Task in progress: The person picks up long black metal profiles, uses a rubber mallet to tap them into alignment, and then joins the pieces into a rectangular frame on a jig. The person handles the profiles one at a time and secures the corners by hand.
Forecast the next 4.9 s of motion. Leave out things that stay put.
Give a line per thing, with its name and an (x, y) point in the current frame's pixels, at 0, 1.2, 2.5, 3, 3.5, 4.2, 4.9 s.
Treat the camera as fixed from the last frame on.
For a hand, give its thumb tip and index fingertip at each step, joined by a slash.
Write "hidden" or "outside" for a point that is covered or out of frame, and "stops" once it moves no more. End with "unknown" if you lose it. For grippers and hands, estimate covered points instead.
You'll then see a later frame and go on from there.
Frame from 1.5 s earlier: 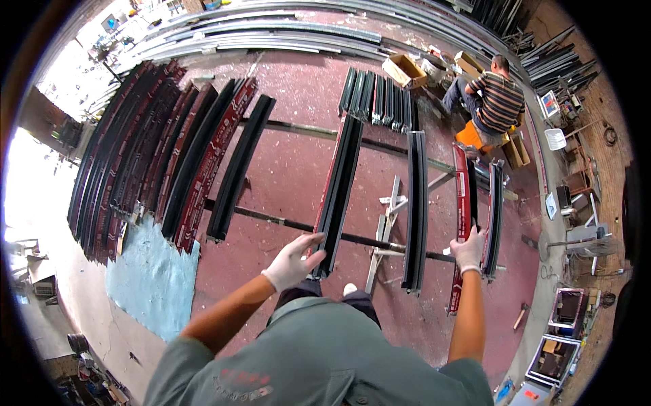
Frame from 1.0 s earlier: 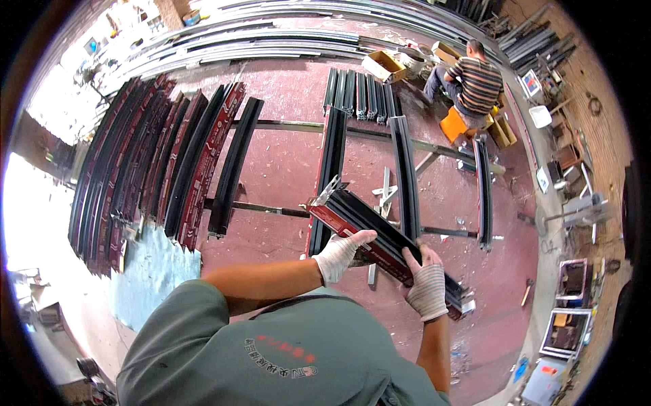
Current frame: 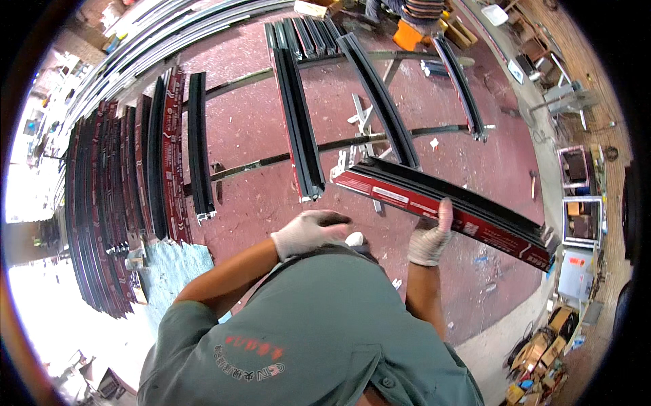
black metal profile with red film and corner connectors: (448, 211) (372, 224) (367, 211) (365, 206) (367, 203) (380, 202) (399, 198)
black metal profile with red film: (298, 122) (285, 122) (285, 123) (286, 126) (287, 125) (291, 128) (303, 119)
left hand: (346, 229)/(346, 221) (280, 187)/(278, 190) (283, 225)/(276, 185) (282, 202)/(278, 186) (283, 179)/(282, 186) (287, 187)/(266, 164) (314, 156)/(316, 159)
right hand: (444, 204)/(444, 191) (372, 218)/(372, 214) (365, 201)/(366, 199) (363, 195)/(368, 197) (363, 192)/(367, 193) (342, 196)/(345, 194) (367, 189)/(371, 187)

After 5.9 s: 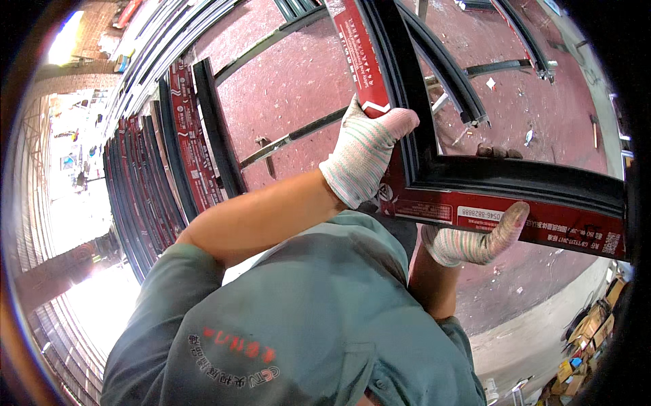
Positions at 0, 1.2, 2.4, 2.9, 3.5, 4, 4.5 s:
black metal profile with red film and corner connectors: (534, 208) (411, 136) (398, 149) (393, 153) stops
black metal profile with red film: (376, 61) (265, 86) (272, 100) (272, 116) (274, 119) stops
black metal profile with red film: (442, 63) (442, 63) (446, 10) (438, 15) stops
left hand: (412, 121)/(397, 100) (398, 145)/(381, 93) (438, 158)/(435, 130) stops
right hand: (490, 213)/(520, 199) (495, 116)/(482, 113) (473, 59)/(485, 50) (469, 64)/(476, 51) stops

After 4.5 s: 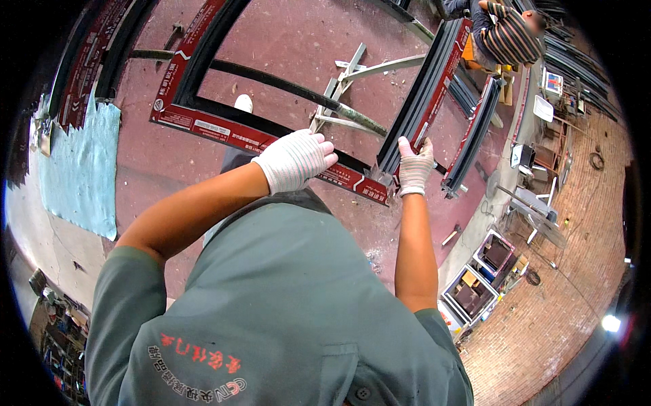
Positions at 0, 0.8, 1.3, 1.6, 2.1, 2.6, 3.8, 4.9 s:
black metal profile with red film: (201, 36) (212, 32) (214, 31) (214, 33) (217, 26) (254, 4) outside outside
black metal profile with red film: (426, 93) (423, 105) (422, 109) (418, 111) (420, 111) (415, 118) (422, 114) (409, 108)
left hand: (310, 176)/(327, 158) (308, 180)/(326, 159) (304, 178)/(325, 157) (304, 179)/(323, 157) (305, 174)/(322, 156) (348, 174)/(359, 149) (411, 172)/(400, 153) (410, 175)/(399, 158)
right hand: (402, 137)/(416, 134) (397, 145)/(415, 140) (395, 146)/(415, 143) (395, 147)/(407, 144) (395, 147)/(403, 147) (381, 201)/(378, 195) (376, 197)/(373, 192) (370, 198)/(373, 182)

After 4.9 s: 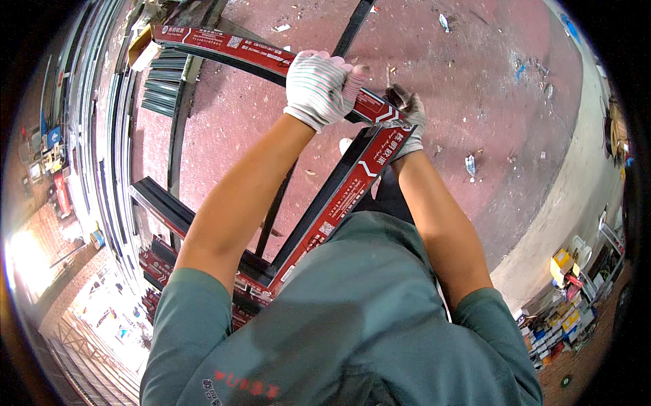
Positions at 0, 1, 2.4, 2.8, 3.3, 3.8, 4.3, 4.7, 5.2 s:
black metal profile with red film and corner connectors: (336, 208) (335, 211) (332, 205) (320, 212) (310, 221) (296, 229) (149, 231) (142, 193) (170, 122)
black metal profile with red film: (183, 221) (206, 240) (208, 245) (187, 245) (184, 252) (154, 266) hidden (102, 51) (262, 8)
black metal profile with red film: (280, 63) (276, 65) (277, 59) (263, 60) (256, 54) (218, 9) (396, 33) (304, 224) (286, 207)
left hand: (365, 70)/(344, 81) (341, 94)/(316, 71) (332, 106)/(321, 65) (198, 190)/(165, 188) (303, 262)/(320, 263) (287, 221)/(291, 214) (175, 203)/(169, 200) (165, 182)/(159, 177) (173, 140)/(165, 129)
right hand: (419, 94)/(398, 85) (437, 125)/(411, 116) (400, 74)/(367, 78) (339, 18)/(341, 23) (250, 50)/(268, 46) (224, 53)/(217, 39) (388, 86)/(353, 16) (437, 229)/(420, 208) (417, 258)/(429, 237)

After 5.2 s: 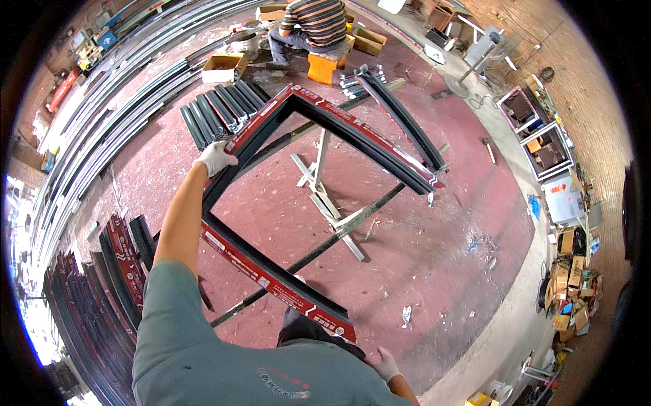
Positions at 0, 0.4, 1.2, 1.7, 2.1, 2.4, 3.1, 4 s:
black metal profile with red film: (368, 137) (368, 139) (382, 181) (387, 178) (376, 174) stops
black metal profile with red film: (273, 279) (264, 272) (233, 275) stops
black metal profile with red film and corner connectors: (403, 117) (403, 117) (403, 117) (403, 117) (398, 120) (394, 115) (427, 141) (369, 332)
left hand: (238, 162)/(233, 148) (241, 187)/(219, 164) (254, 292)/(227, 273) (251, 302)/(222, 294) (306, 364)/(279, 364) (363, 372)/(343, 376) (419, 286)/(406, 263) (321, 363)/(322, 345)
right hand: (365, 360)/(377, 347) (397, 349)/(402, 345) (440, 302)/(444, 293) (453, 192)/(458, 183) (409, 123)/(411, 121) (401, 117)/(399, 123) (440, 135)/(411, 130) (424, 282)/(407, 277)

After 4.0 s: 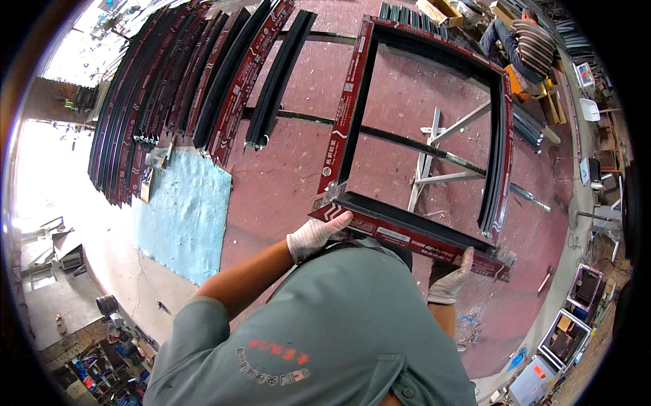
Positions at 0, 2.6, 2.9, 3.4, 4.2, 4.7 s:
black metal profile with red film and corner connectors: (412, 233) (401, 237) (399, 237) (401, 237) (401, 235) (410, 235)
left hand: (351, 215)/(360, 209) (321, 227)/(316, 176) (320, 227)/(315, 176) (320, 227)/(317, 176) (319, 225)/(319, 178) (312, 222)/(317, 179)
right hand: (475, 251)/(463, 238) (442, 246)/(433, 239) (440, 246)/(432, 238) (440, 246)/(430, 236) (442, 242)/(432, 235) (438, 236)/(433, 233)

